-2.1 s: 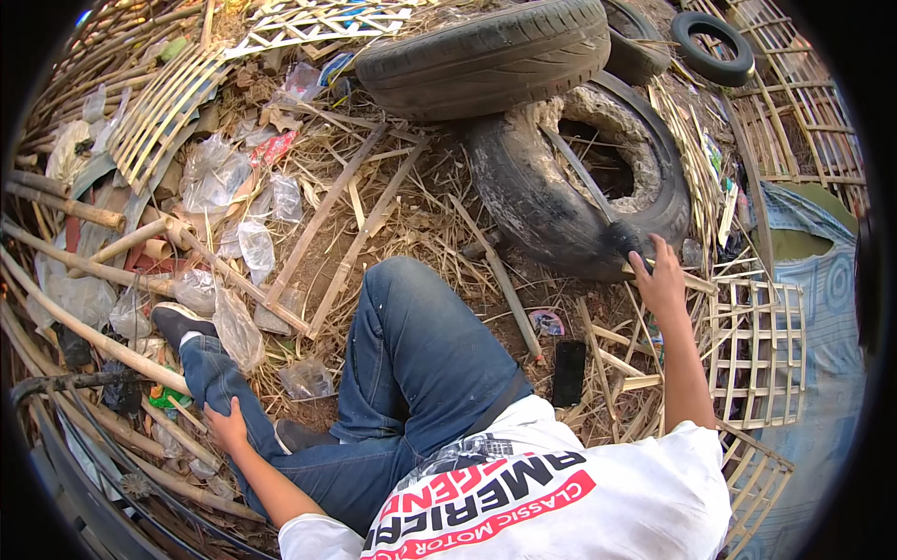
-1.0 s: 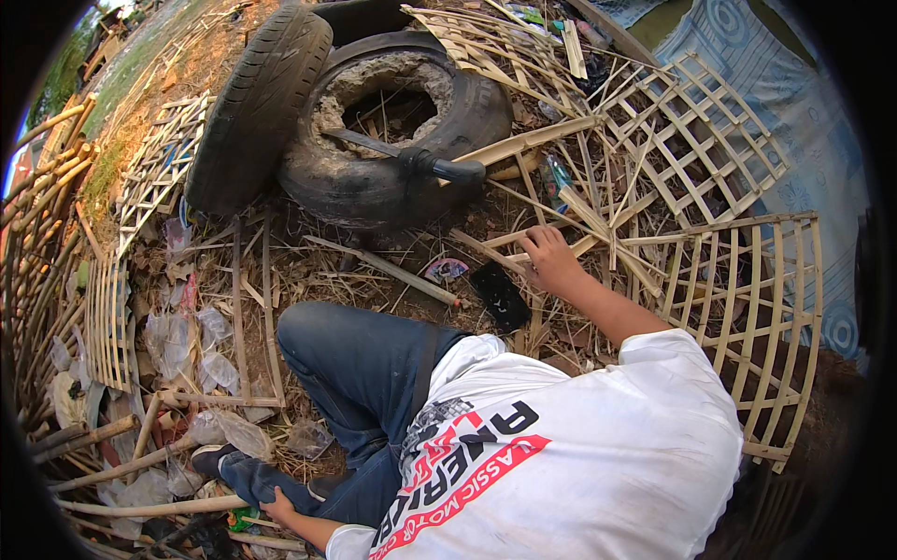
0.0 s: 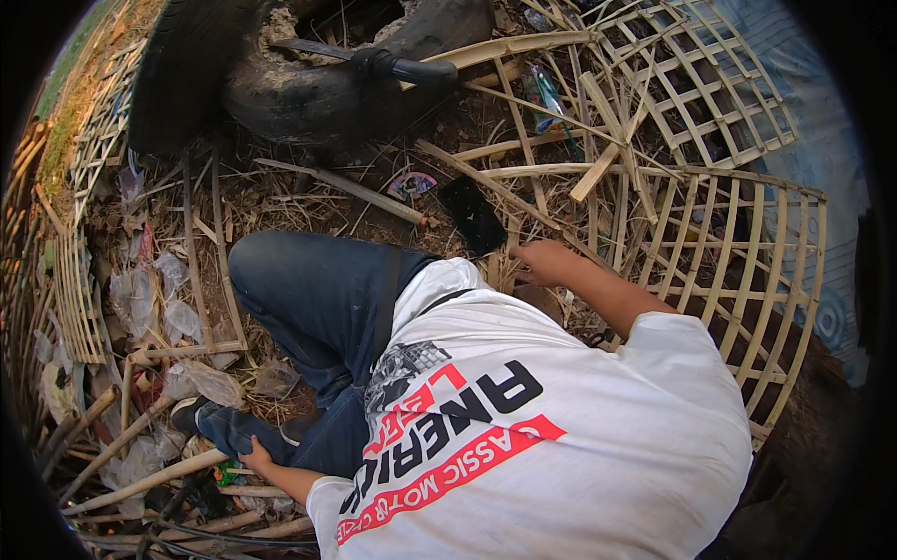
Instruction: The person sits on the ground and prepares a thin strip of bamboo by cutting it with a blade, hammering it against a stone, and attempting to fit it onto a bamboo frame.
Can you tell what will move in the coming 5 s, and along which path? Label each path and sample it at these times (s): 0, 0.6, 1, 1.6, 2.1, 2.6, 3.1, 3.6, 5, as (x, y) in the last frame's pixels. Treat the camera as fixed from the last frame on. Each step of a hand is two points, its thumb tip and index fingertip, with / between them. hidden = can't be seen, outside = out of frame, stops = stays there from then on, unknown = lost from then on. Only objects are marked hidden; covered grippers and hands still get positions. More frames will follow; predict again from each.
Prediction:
thin pale bamboo strip: (575, 123) (575, 123) (575, 123) (575, 123) (575, 123) (575, 123) (575, 123) (575, 123) (577, 152)
brown flat bamboo slat: (521, 204) (521, 204) (535, 212) (525, 230) (526, 232) (516, 227) stops
right hand: (525, 280)/(521, 261) (539, 232)/(545, 211) (549, 233)/(555, 214) (546, 253)/(553, 234) (535, 246)/(540, 231) (606, 159)/(622, 164) (610, 175)/(612, 185) (643, 157)/(659, 149) (536, 167)/(548, 141)

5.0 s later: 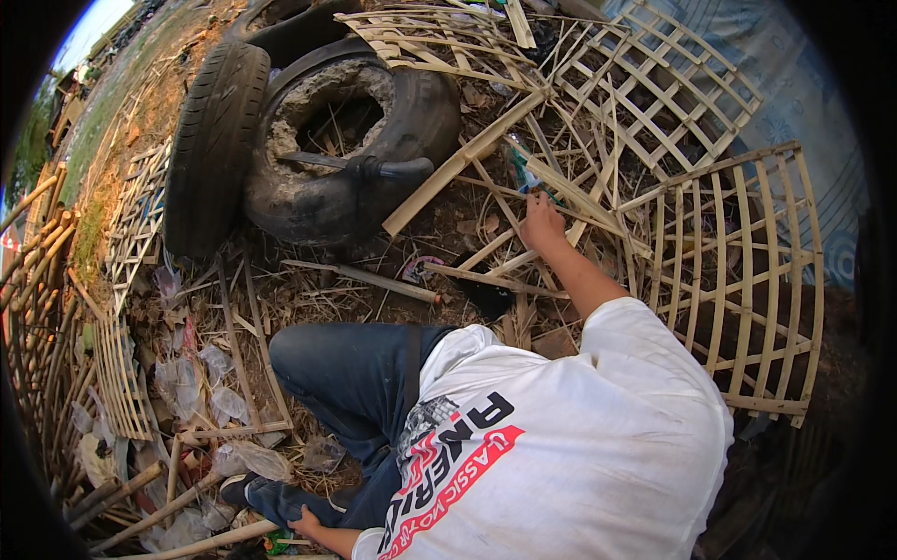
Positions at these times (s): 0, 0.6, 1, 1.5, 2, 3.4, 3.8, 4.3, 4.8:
thin pale bamboo strip: (552, 206) (548, 224) (586, 189) (384, 187) (132, 394) (199, 500) (214, 481) (227, 448) (213, 421)
left hand: (303, 507)/(285, 523) (301, 508)/(285, 524) (305, 508)/(287, 524) (287, 506)/(273, 522) (238, 401)/(256, 400) (244, 447)/(259, 433) (244, 427)/(254, 395) (282, 387)/(279, 384) (288, 381)/(282, 373)
right hand: (527, 228)/(533, 200) (528, 221)/(534, 217) (547, 188)/(557, 183) (477, 154)/(477, 141) (184, 359)/(175, 361) (288, 413)/(290, 405) (293, 394)/(304, 397) (317, 385)/(329, 385) (313, 386)/(325, 389)

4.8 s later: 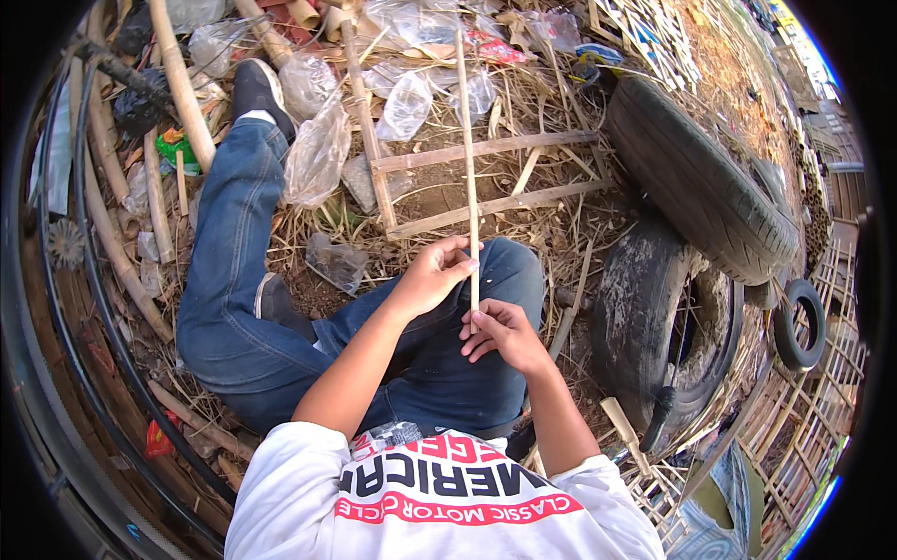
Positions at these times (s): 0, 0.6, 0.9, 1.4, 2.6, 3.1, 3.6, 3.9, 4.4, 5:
thin pale bamboo strip: (469, 175) (455, 186) (446, 215) (448, 223) (445, 226) (444, 226) (451, 203) (470, 174) (579, 201) (533, 290)
left hand: (476, 265)/(483, 249) (421, 256)/(427, 244) (395, 291)/(404, 277) (396, 298)/(402, 286) (396, 301)/(403, 291) (396, 302)/(404, 291) (401, 293)/(410, 277) (410, 286)/(422, 266) (414, 284)/(424, 264) (502, 309)/(488, 302)
right hand: (475, 312)/(465, 321) (462, 308)/(453, 302) (459, 311)/(451, 303) (458, 310)/(451, 301) (457, 310)/(450, 300) (457, 310)/(451, 299) (460, 306)/(454, 297) (463, 304)/(458, 296) (559, 234)/(550, 208) (549, 290)/(531, 276)

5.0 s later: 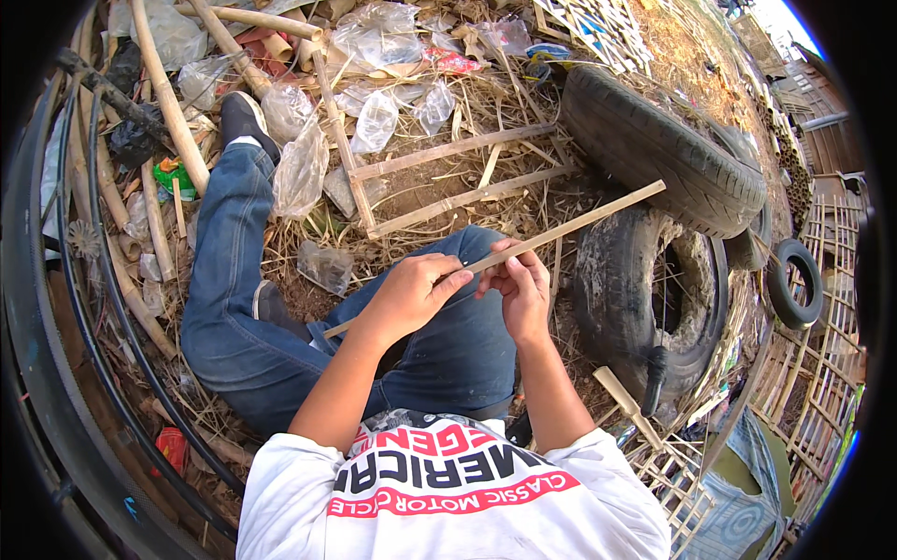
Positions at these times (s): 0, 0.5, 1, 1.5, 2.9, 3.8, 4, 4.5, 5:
thin pale bamboo strip: (498, 258) (454, 240) (421, 225) (421, 223) (403, 128) (387, 151) stops
left hand: (471, 277)/(459, 276) (440, 262)/(439, 280) (421, 220)/(423, 237) (418, 227)/(420, 244) (393, 112)/(376, 114) (371, 137)/(352, 145) (374, 136)/(354, 145) (374, 136)/(367, 138) (379, 144)/(368, 147)
right hand: (512, 255)/(495, 246) (479, 239)/(464, 236) (476, 240)/(462, 239) (475, 238)/(459, 238) (480, 241)/(457, 239) (484, 243)/(461, 240) stops

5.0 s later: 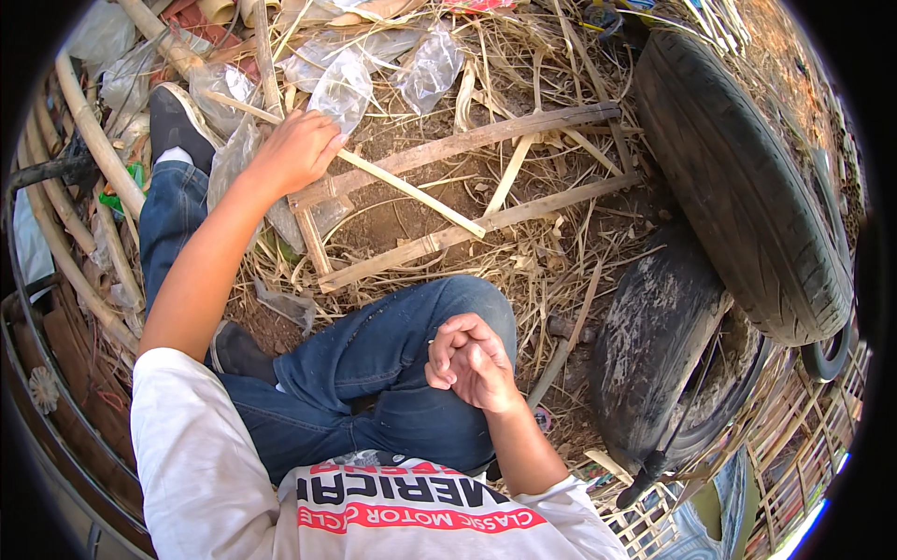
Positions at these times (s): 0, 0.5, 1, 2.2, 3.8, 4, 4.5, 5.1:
left hand: (342, 136)/(331, 136) (339, 135)/(332, 132) (346, 135)/(341, 131) (212, 240)/(164, 220) stops
right hand: (480, 346)/(445, 327) (480, 346)/(445, 326) (479, 343)/(444, 322) (470, 319)/(452, 307) (475, 308)/(457, 299) stops

